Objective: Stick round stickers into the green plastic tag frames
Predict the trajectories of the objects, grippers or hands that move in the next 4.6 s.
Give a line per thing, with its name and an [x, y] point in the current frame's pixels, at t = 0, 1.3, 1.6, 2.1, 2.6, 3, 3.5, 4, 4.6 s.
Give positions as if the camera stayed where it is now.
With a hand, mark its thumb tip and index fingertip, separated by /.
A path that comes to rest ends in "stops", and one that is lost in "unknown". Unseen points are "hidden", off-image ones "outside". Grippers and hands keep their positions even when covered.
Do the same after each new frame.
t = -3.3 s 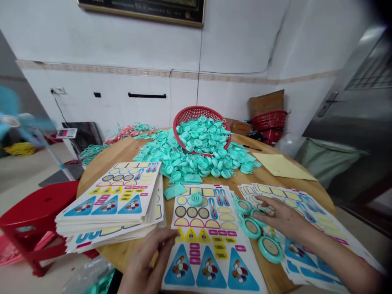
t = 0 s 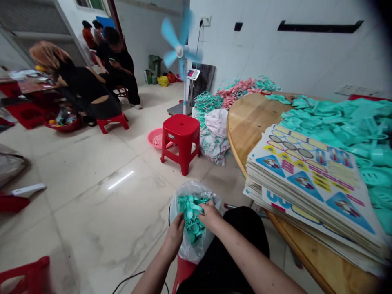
stack of sticker sheets: [312, 184] [300, 179] [302, 179] [291, 164] [297, 163] stops
left hand: [186, 219]/[186, 213] [266, 176]/[255, 176] [285, 184]/[269, 185] unknown
right hand: [196, 212]/[197, 208] [366, 268]/[343, 239] [363, 265]/[338, 236] [337, 246]/[333, 233] outside outside outside outside outside

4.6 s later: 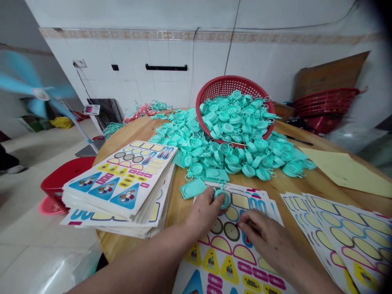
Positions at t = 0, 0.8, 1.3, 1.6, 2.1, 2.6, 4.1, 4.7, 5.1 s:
round green plastic tag: [222, 199] [221, 198] [212, 186] [213, 188] [211, 187] [215, 189] [224, 197] [232, 201] [232, 202]
round beige dial sticker: [232, 231] [245, 220] [232, 199] [232, 198] [232, 197] [236, 199] [244, 199] [233, 202] [233, 202]
left hand: [228, 194]/[225, 199] [228, 192]/[224, 197] [230, 196]/[218, 181] [230, 196]/[218, 183] [230, 194]/[219, 183] [227, 192]/[222, 184] [217, 179]/[228, 185] [224, 184]/[235, 188] [225, 187]/[234, 188]
right hand: [242, 222]/[243, 229] [245, 212]/[254, 220] [237, 191]/[244, 197] [243, 192]/[241, 193] [239, 201]/[239, 202] [243, 196]/[241, 204] [252, 196]/[249, 203] [241, 200]/[242, 210] [240, 200]/[240, 210]

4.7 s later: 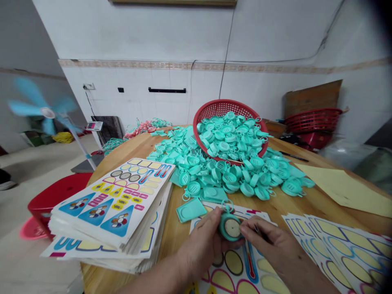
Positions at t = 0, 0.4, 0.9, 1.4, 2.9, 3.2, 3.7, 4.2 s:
round green plastic tag: [231, 227] [231, 227] [231, 229] [232, 232] [230, 226] [228, 225] [251, 214] hidden
round beige dial sticker: [232, 228] [232, 228] [232, 229] [232, 233] hidden hidden [253, 214] hidden
left hand: [222, 208]/[234, 212] [223, 211]/[233, 211] [223, 211]/[232, 215] [224, 213]/[235, 218] [235, 227]/[238, 224] [235, 230]/[241, 223] [233, 222]/[222, 198] [213, 203]/[209, 199]
right hand: [240, 225]/[243, 237] [240, 226]/[241, 237] [240, 227]/[240, 238] [241, 230]/[240, 240] [242, 235]/[246, 239] [239, 230]/[237, 221] [257, 213]/[249, 209] unknown

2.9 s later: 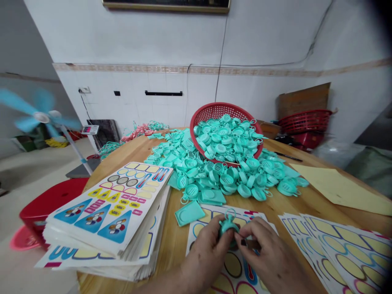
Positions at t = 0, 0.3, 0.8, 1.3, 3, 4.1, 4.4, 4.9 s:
round green plastic tag: [228, 228] [226, 228] [249, 216] hidden [280, 219] stops
round green plastic tag: hidden hidden hidden hidden [201, 207] [211, 226] stops
round beige dial sticker: hidden hidden [250, 216] hidden [280, 218] stops
left hand: [233, 230]/[236, 226] [233, 232]/[239, 225] [231, 224]/[220, 201] [211, 205]/[207, 202] [201, 195]/[205, 200] [213, 208]/[211, 218] stops
right hand: [240, 237]/[244, 241] [237, 232]/[236, 223] [254, 214]/[247, 210] unknown

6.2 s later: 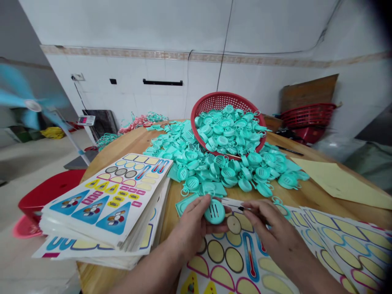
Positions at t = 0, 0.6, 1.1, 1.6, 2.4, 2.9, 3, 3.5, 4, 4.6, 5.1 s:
round green plastic tag: [214, 212] [212, 210] [209, 209] [225, 218] [229, 224] [229, 224] [229, 225] [227, 225] [227, 217] [282, 226] [282, 226]
round green plastic tag: hidden hidden hidden hidden hidden hidden hidden hidden [272, 189] [264, 187] [239, 199]
round beige dial sticker: [234, 225] [232, 222] [236, 218] [238, 220] [231, 226] [230, 226] [230, 226] [228, 227] [228, 219] [283, 225] [283, 225]
left hand: [210, 195]/[220, 200] [207, 193]/[218, 198] [207, 193]/[214, 199] [237, 235]/[233, 210] [241, 244]/[235, 215] [242, 244]/[235, 216] [241, 243]/[235, 217] [244, 246]/[235, 220] [235, 225]/[224, 202] [220, 203]/[215, 201] [220, 201]/[219, 195]
right hand: [246, 212]/[242, 208] [237, 216]/[237, 224] [242, 214]/[241, 220] [245, 213]/[244, 222] [237, 221]/[241, 233] [237, 221]/[242, 234] [238, 221]/[242, 234] [240, 228]/[237, 220] [238, 213]/[234, 224] [269, 195]/[270, 200] [251, 191]/[256, 205]

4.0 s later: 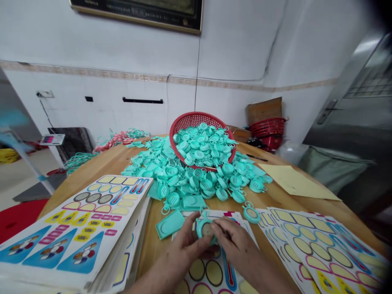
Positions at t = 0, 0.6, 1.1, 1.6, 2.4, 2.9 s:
round green plastic tag: [206, 229] [253, 228] stops
round green plastic tag: [238, 196] [237, 194] [213, 210] [186, 222] [188, 227] [188, 227]
round beige dial sticker: [207, 231] [253, 227] stops
left hand: [210, 235]/[203, 214] [196, 216]/[194, 215] [196, 214]/[197, 208] [188, 208]/[188, 211] [193, 217]/[192, 218] [192, 217]/[192, 218]
right hand: [213, 223]/[212, 235] [241, 201]/[243, 206] [221, 201]/[227, 213] unknown

